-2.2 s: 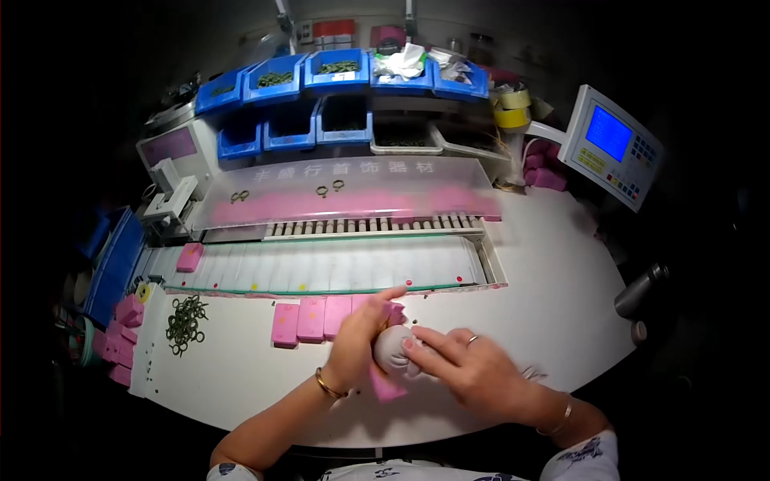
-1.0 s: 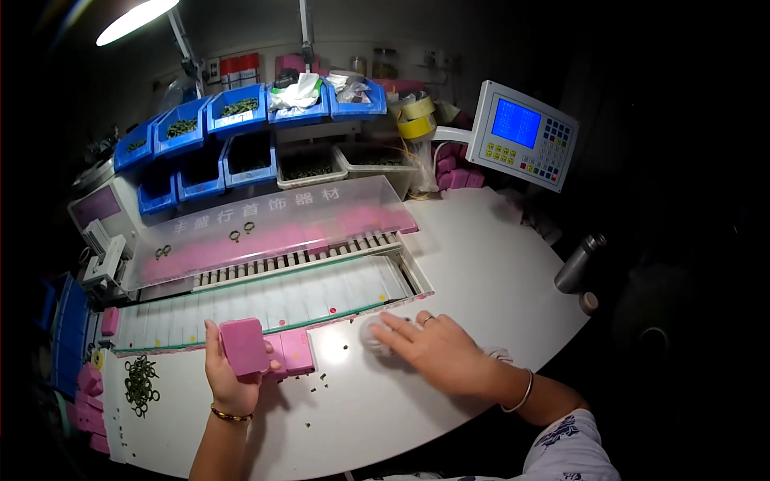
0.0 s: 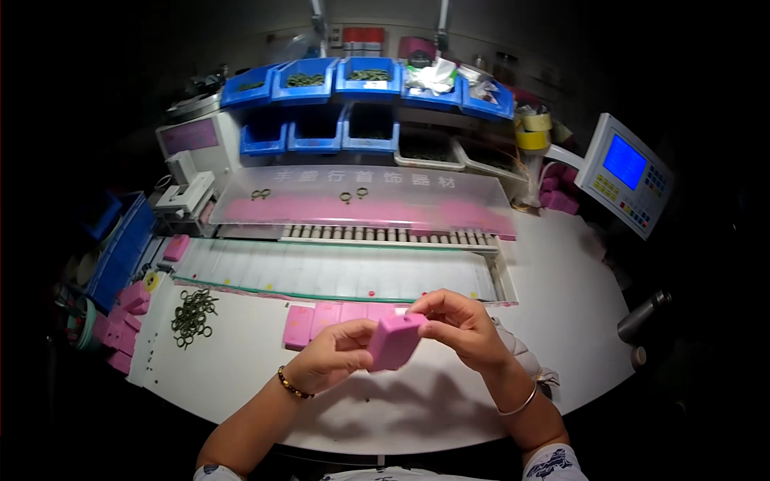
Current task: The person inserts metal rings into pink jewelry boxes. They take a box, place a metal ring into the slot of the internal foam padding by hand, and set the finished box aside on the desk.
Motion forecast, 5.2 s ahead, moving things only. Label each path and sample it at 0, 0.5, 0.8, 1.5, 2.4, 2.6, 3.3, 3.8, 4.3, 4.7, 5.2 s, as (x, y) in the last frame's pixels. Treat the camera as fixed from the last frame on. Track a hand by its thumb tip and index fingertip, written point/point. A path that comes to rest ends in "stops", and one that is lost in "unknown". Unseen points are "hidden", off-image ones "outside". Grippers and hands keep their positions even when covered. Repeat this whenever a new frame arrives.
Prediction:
pink rubber mold box: (396, 340) (277, 265) (277, 252) stops
pink rubber mold box: (381, 311) (381, 311) (383, 326) (403, 324) (390, 350) (384, 350) (385, 370) (391, 368) (391, 375) (385, 367) (404, 336)
dark green ring: hidden hidden hidden hidden (386, 337) (379, 340) (416, 315) (401, 321) (419, 331) hidden hidden
left hand: (373, 360)/(392, 335) (294, 278)/(275, 265) (291, 260)/(269, 252) (418, 354)/(417, 297) (390, 308)/(402, 320) (381, 305)/(394, 318) (400, 316)/(413, 334) (401, 333)/(406, 331) (410, 341)/(409, 340) (400, 329)/(403, 331) (386, 304)/(416, 318)
right hand: (420, 330)/(410, 313) (394, 342)/(399, 289) (387, 349)/(386, 298) (402, 352)/(405, 298) (391, 357)/(395, 306) (386, 356)/(394, 307) (427, 327)/(434, 320) (408, 346)/(415, 344) (424, 326)/(425, 327) (499, 211)/(492, 205) (412, 365)/(397, 350)

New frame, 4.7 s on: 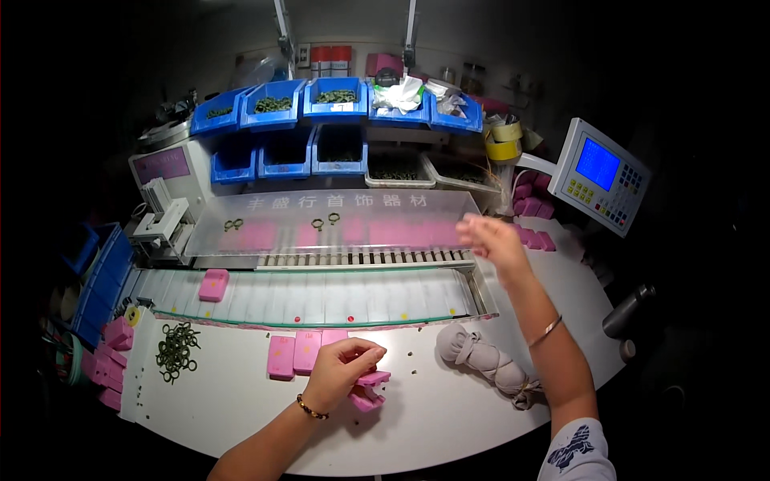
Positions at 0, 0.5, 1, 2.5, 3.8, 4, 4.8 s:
tied cloth powder pouch: (484, 360) (484, 360) (484, 360) (368, 382) (475, 377) stops
pink rubber mold box: (368, 390) (390, 359) (358, 359) (345, 360) (365, 399) (340, 344) (248, 288)
pink rubber mold box: (333, 338) (333, 338) (333, 338) (333, 338) (333, 338) (338, 338) (361, 340)
left hand: (379, 352)/(383, 353) (363, 329)/(394, 340) (333, 309)/(376, 328) (325, 339)/(354, 327) (353, 409)/(368, 366) (332, 352)/(328, 324) (325, 307)/(341, 309)
right hand: (470, 225)/(464, 219) (395, 386)/(377, 373) (426, 396)/(401, 380) (414, 396)/(376, 376) (389, 386)/(379, 366) (369, 347)/(370, 303) (367, 367)/(367, 302)

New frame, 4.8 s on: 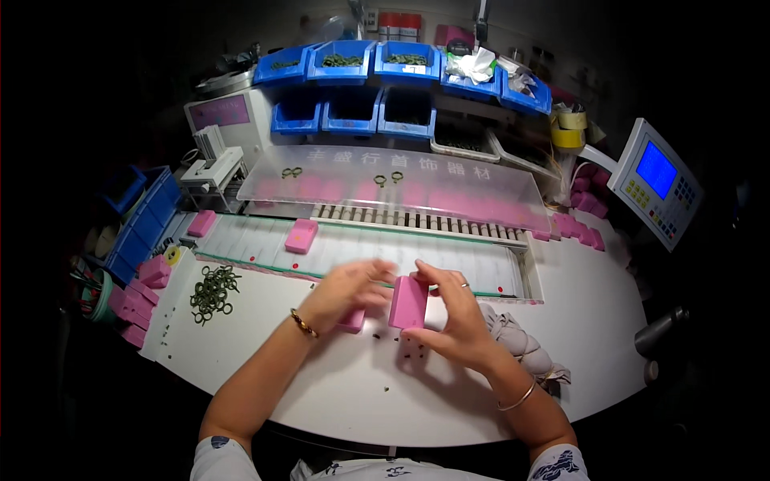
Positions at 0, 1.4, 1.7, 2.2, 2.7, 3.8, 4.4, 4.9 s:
pink rubber mold box: (409, 302) (388, 327) (401, 340) (387, 324) (411, 354) (412, 342) (406, 351) (287, 196)
dark green ring: hidden (384, 315) (398, 331) (418, 313) (423, 308) (425, 321) (429, 310) (302, 169)
left hand: (376, 265)/(391, 270) (380, 282)/(387, 297) (402, 299)/(400, 311) (375, 270)/(385, 291) (423, 315)/(425, 305) (423, 323)/(430, 309) (421, 316)/(421, 304) (297, 170)/(295, 176)
right hand: (409, 333)/(421, 265) (399, 351)/(397, 327) (405, 338)/(409, 324) (426, 320)/(435, 311) (441, 311)/(440, 305) (438, 315)/(436, 317) (442, 309)/(444, 308) (438, 310)/(440, 297)

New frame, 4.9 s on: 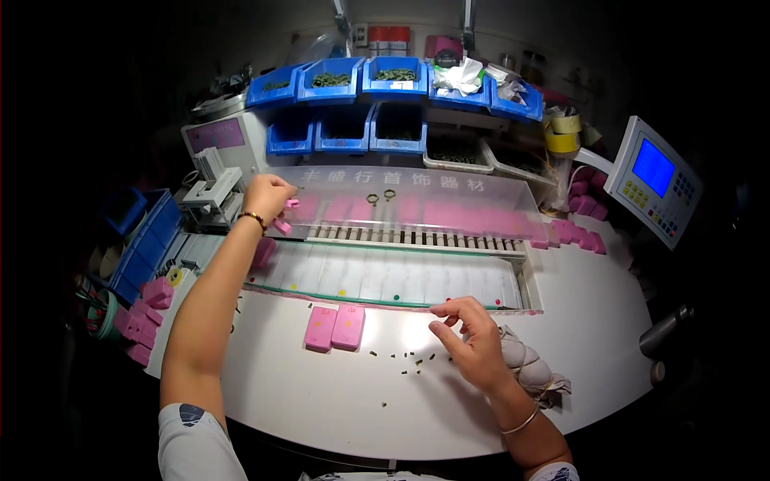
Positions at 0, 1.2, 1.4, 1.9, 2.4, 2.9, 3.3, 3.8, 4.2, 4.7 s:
tied cloth powder pouch: (527, 366) (414, 378) (423, 380) (438, 362) (499, 362) stops
pink rubber mold box: (285, 216) (401, 377) (396, 382) (361, 333) (400, 345) (401, 335) (310, 272) (300, 252) (296, 257) (296, 257)
pink rubber mold box: (348, 326) (348, 326) (348, 326) (348, 326) (348, 326) (348, 326) (348, 326) (352, 329) (406, 312) (401, 328)
left hand: (294, 191)/(291, 196) (396, 326)/(409, 324) (396, 331)/(408, 332) (343, 294)/(349, 297) (391, 324)/(399, 320) (390, 359)/(366, 340) (320, 281)/(307, 265) (313, 259)/(298, 246) (399, 297)/(424, 301) (415, 361)/(428, 300)
right hand: (434, 326)/(436, 313) (461, 384)/(433, 361) (459, 398)/(426, 375) (463, 387)/(439, 358) (428, 362)/(433, 316) (421, 341)/(427, 322) (372, 335)/(376, 307) (355, 350)/(356, 297) (407, 344)/(426, 277) (408, 348)/(416, 314)

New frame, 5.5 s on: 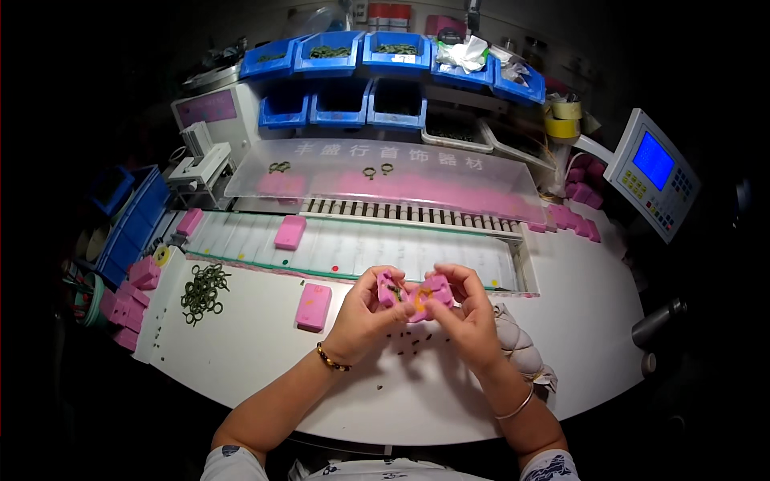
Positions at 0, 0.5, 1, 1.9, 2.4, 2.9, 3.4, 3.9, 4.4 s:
tied cloth powder pouch: (519, 345) (519, 345) (519, 345) (519, 345) (519, 345) (519, 345) (519, 345) (491, 326) (451, 358)
pink rubber mold box: (413, 296) (379, 327) (387, 334) (383, 352) (393, 341) (378, 322) (370, 281) (357, 204) (390, 329)
dark green ring: (396, 292) (377, 316) (387, 330) (412, 301) (412, 301) (387, 279) (387, 228) (384, 175) (384, 175)
left hand: (410, 302)/(400, 272) (368, 281)/(376, 299) (380, 290)/(385, 292) (407, 312)/(412, 316) (405, 310)/(409, 307) (385, 292)/(387, 285) (385, 236)/(384, 244) (362, 173)/(363, 183) (387, 282)/(393, 301)
right hand: (428, 301)/(436, 268) (397, 330)/(399, 306) (392, 339)/(401, 328) (417, 323)/(420, 318) (418, 316)/(416, 314) (456, 292)/(454, 304) (441, 316)/(448, 304) (483, 347)/(489, 303) (464, 378)/(446, 344)

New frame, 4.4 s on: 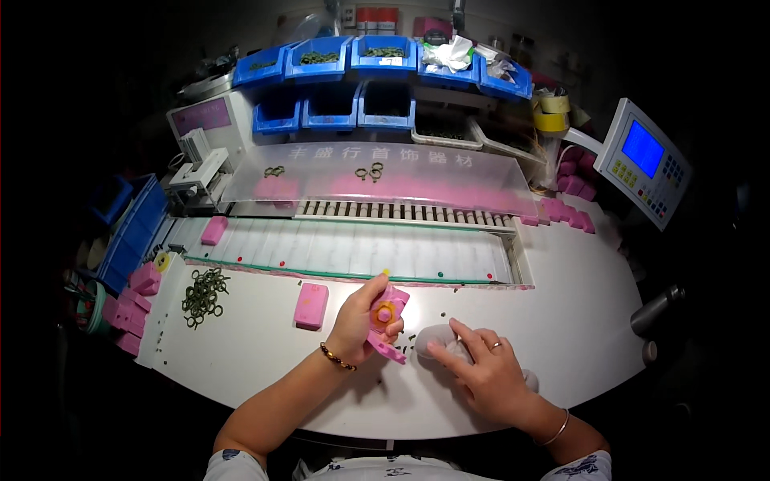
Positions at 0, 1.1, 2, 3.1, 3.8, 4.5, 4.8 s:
tied cloth powder pouch: (448, 349) (415, 372) (515, 342) stops
pink rubber mold box: (387, 322) (403, 321) (403, 329) (289, 233) stops
pink rubber mold box: (310, 304) (310, 304) (310, 304) (310, 304) (404, 325) (423, 306) (400, 325)
left hand: (384, 278)/(390, 297) (396, 289)/(402, 292) (404, 320)/(404, 306) (319, 261)/(293, 241) (408, 354)/(419, 282) (429, 325)/(409, 294) (394, 289)/(416, 303)
right hand: (463, 371)/(444, 338) (441, 397)/(415, 384) (414, 333)/(420, 309) (412, 314)/(419, 278) (408, 349)/(406, 305) (439, 300)/(431, 273) (405, 338)/(411, 276)

